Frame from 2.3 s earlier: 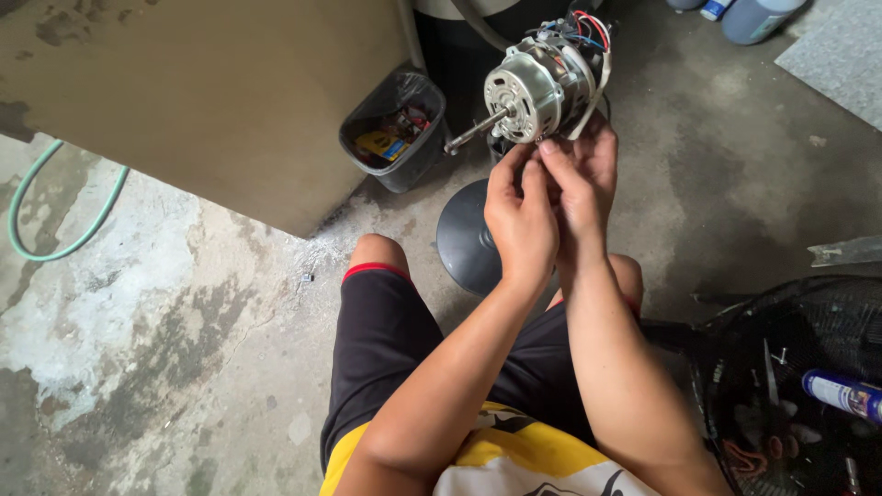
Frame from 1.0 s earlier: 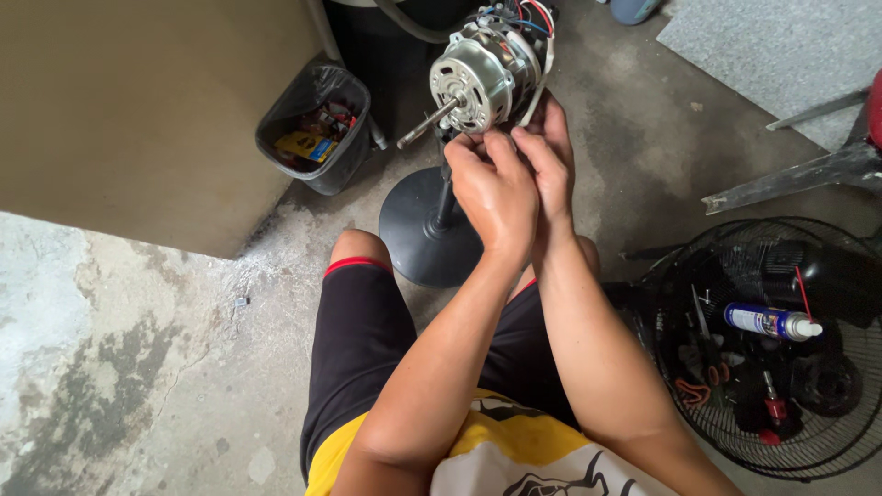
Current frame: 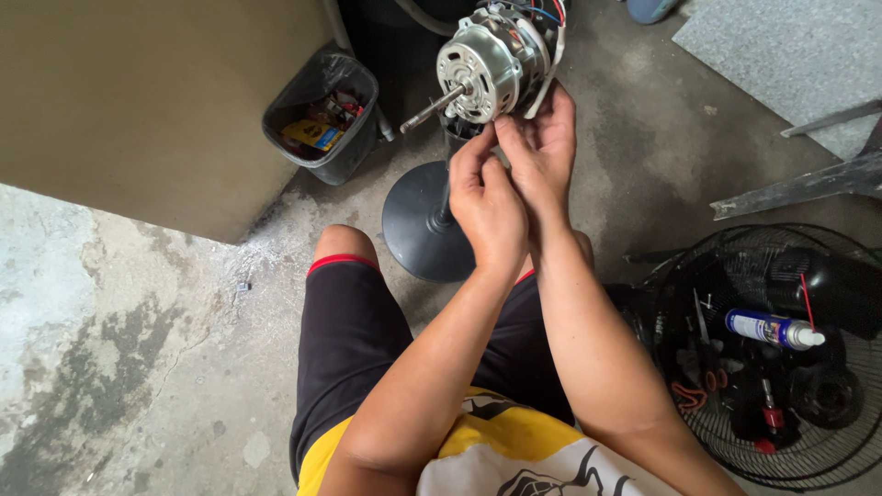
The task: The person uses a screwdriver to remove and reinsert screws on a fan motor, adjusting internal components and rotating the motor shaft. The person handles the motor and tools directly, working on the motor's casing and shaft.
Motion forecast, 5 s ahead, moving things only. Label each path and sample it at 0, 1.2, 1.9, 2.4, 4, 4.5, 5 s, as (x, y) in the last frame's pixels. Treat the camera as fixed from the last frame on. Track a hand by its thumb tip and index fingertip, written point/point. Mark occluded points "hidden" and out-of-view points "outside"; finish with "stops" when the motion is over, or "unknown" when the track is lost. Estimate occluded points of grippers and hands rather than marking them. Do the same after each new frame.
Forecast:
pedestal fan with exposed silver motor: (491, 66) (493, 92) (550, 153) (466, 87) (287, 112) (487, 125) (608, 152)
left hand: (489, 155)/(491, 126) (429, 165)/(422, 127) (560, 76)/outside (479, 73)/outside (244, 90)/(228, 96) (419, 120)/(386, 106) (432, 129)/(412, 131)
right hand: (501, 116)/(536, 68) (553, 146)/(553, 121) (498, 153)/(476, 146) (468, 148)/(465, 150) unknown

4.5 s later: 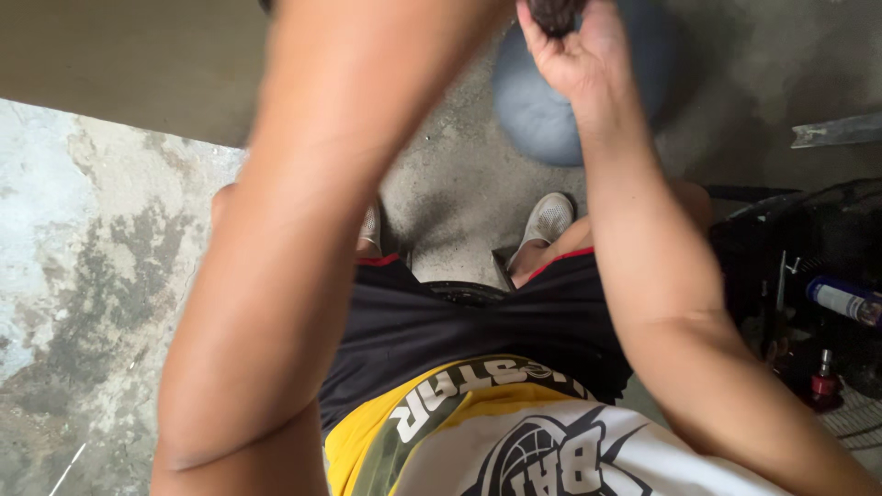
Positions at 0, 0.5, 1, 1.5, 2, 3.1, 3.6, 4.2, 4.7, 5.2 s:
pedestal fan with exposed silver motor: (555, 14) (704, 59) (560, 90) (555, 120) (650, 101) outside outside outside outside outside
left hand: (477, 14)/outside (485, 21)/(457, 22) (353, 176)/(348, 174) (359, 190)/(363, 201) (425, 197)/(420, 199) (494, 53)/outside (479, 86)/(459, 52) (486, 80)/(478, 43) (488, 86)/(483, 46) (484, 86)/(480, 50)
right hand: outside (565, 20)/(540, 31) (564, 74)/(543, 91) (571, 100)/(548, 103) (516, 124)/(501, 125) (517, 51)/(543, 25) (502, 68)/(509, 44) (556, 50)/(523, 35) (551, 25)/(528, 16) (560, 43)/(535, 34)

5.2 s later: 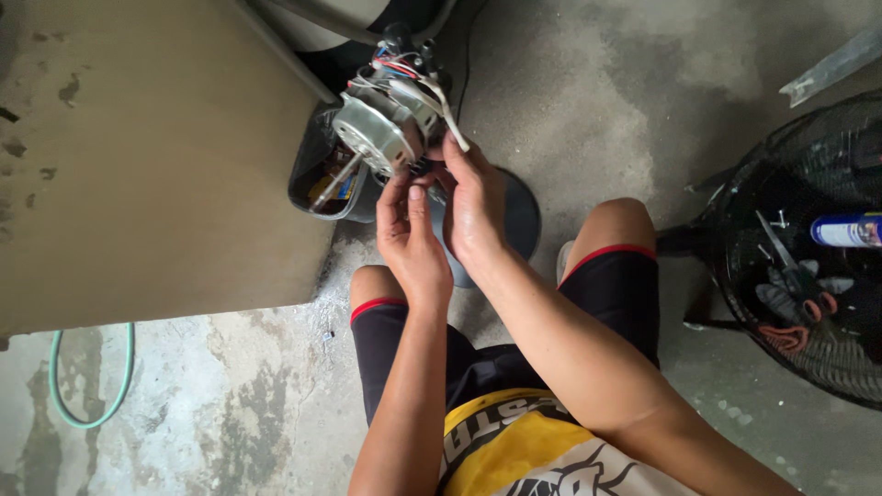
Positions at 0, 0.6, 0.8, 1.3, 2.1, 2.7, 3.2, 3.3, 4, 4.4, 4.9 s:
pedestal fan with exposed silver motor: (386, 124) (405, 120) (415, 119) (418, 116) (245, 181) (249, 183) (320, 142) (378, 127) (369, 99) (421, 135) (421, 135)
left hand: (416, 191)/(406, 170) (420, 199)/(407, 174) (420, 199)/(408, 178) (402, 213)/(399, 193) (455, 144)/(363, 91) (463, 158)/(368, 105) (403, 109)/(424, 82) (396, 101)/(431, 96) (429, 120)/(440, 115) (432, 193)/(468, 199) (649, 205)/(673, 237)
right hand: (456, 137)/(438, 140) (467, 143)/(440, 153) (469, 147)/(444, 155) (454, 166)/(450, 143) (459, 65)/(445, 34) (470, 42)/(445, 36) (437, 174)/(527, 116) (426, 177)/(509, 109) (475, 153)/(466, 113) (475, 196)/(479, 171) (679, 253)/(683, 242)

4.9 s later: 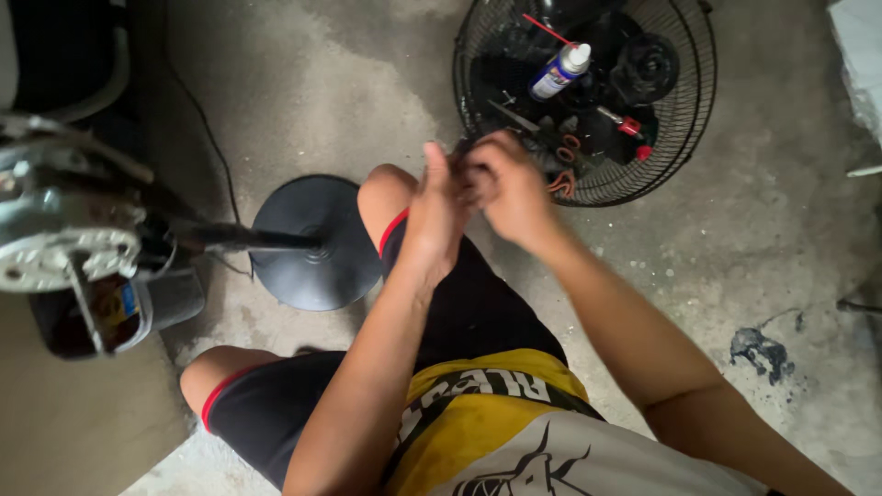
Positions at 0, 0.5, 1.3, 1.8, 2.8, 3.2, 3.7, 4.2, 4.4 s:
pedestal fan with exposed silver motor: (69, 220) (69, 220) (69, 220) (69, 220) (69, 220) (69, 220) (69, 220) outside outside
thin green-handled screwdriver: hidden hidden hidden hidden (614, 172) (706, 140) (286, 150) (200, 169) (208, 164)
left hand: (426, 147)/(468, 161) (317, 234)/(361, 228) (350, 199)/(397, 186) (455, 144)/(505, 147) (381, 187)/(429, 182) (357, 203)/(391, 197) (149, 264)/outside (141, 203)/outside (128, 212)/outside
right hand: (479, 172)/(474, 162) (524, 112)/(527, 108) (586, 111)/(590, 105) (575, 109)/(580, 103) (589, 176)/(593, 165) (676, 133)/(666, 122) (347, 183)/(316, 151) (259, 174)/(203, 174) (270, 170)/(211, 175)

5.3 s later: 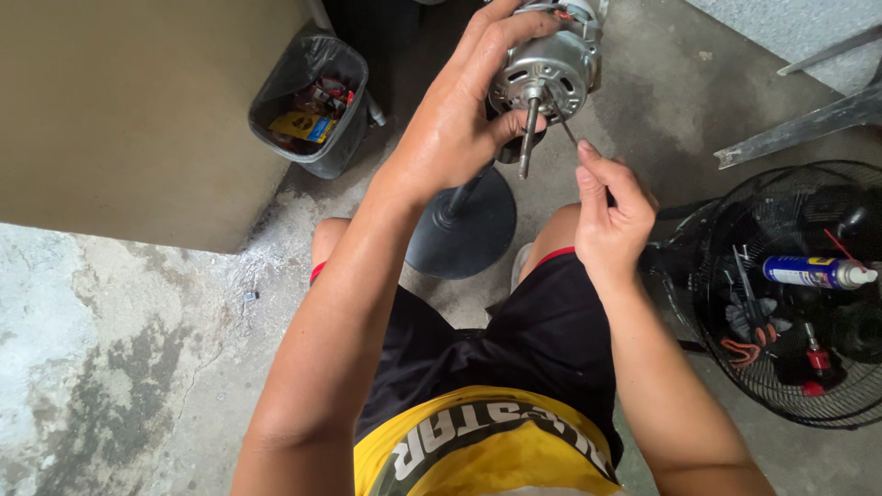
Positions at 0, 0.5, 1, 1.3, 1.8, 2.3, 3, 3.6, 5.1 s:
thin green-handled screwdriver: (576, 142) (585, 136) (591, 109) (639, 114) (579, 114) (584, 116) (569, 130) (566, 123) (604, 86)
left hand: (541, 130)/(542, 33) (544, 127)/(541, 30) (540, 133)/(554, 34) (537, 134)/(545, 36) (550, 121)/(541, 24) (541, 130)/(534, 34) (538, 123)/(533, 25) (538, 121)/(531, 25) (535, 112)/(517, 33)
right hand: (581, 170)/(584, 150) (591, 145)/(594, 135) (621, 118)/(608, 106) (661, 121)/(654, 98) (585, 144)/(585, 113) (592, 140)/(592, 117) (570, 145)/(577, 141) (568, 141)/(576, 138) (690, 87)/(649, 83)

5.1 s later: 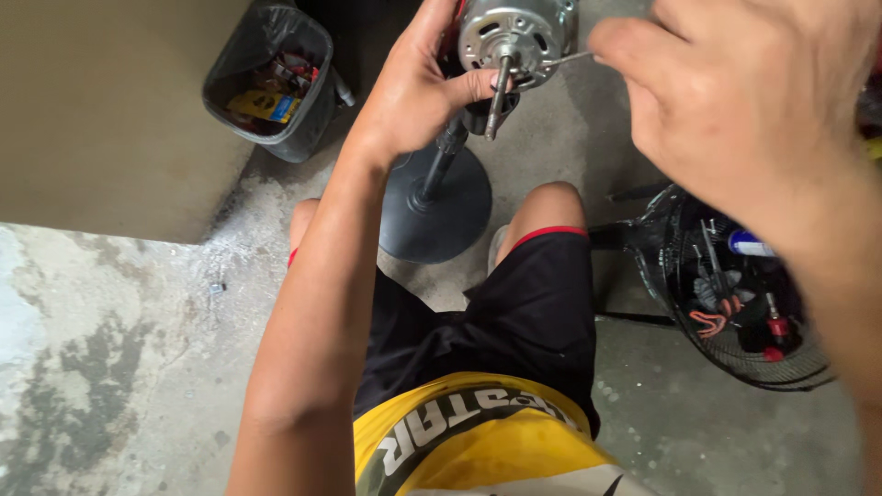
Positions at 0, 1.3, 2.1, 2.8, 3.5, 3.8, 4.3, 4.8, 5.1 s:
pedestal fan with exposed silver motor: (513, 30) (543, 35) (515, 42) (532, 39) (529, 45) (527, 43) (527, 35) (523, 53) (521, 55)
thin green-handled screwdriver: (582, 56) hidden (574, 158) (621, 81) (653, 9) (636, 8) (628, 42) (626, 52) (624, 72)
left hand: (510, 88)/(490, 3) (530, 101)/outside (504, 107)/(456, 12) (503, 44)/(494, 8) outside outside outside outside/(472, 54) (462, 15)/(465, 61)
right hand: (666, 56)/(626, 53) (560, 131)/(553, 115) (609, 74)/(598, 53) (534, 82)/(584, 52) (594, 7)/(591, 33) (584, 5)/(588, 34) (582, 39)/(581, 50) (585, 39)/(572, 60) (592, 53)/(574, 65)

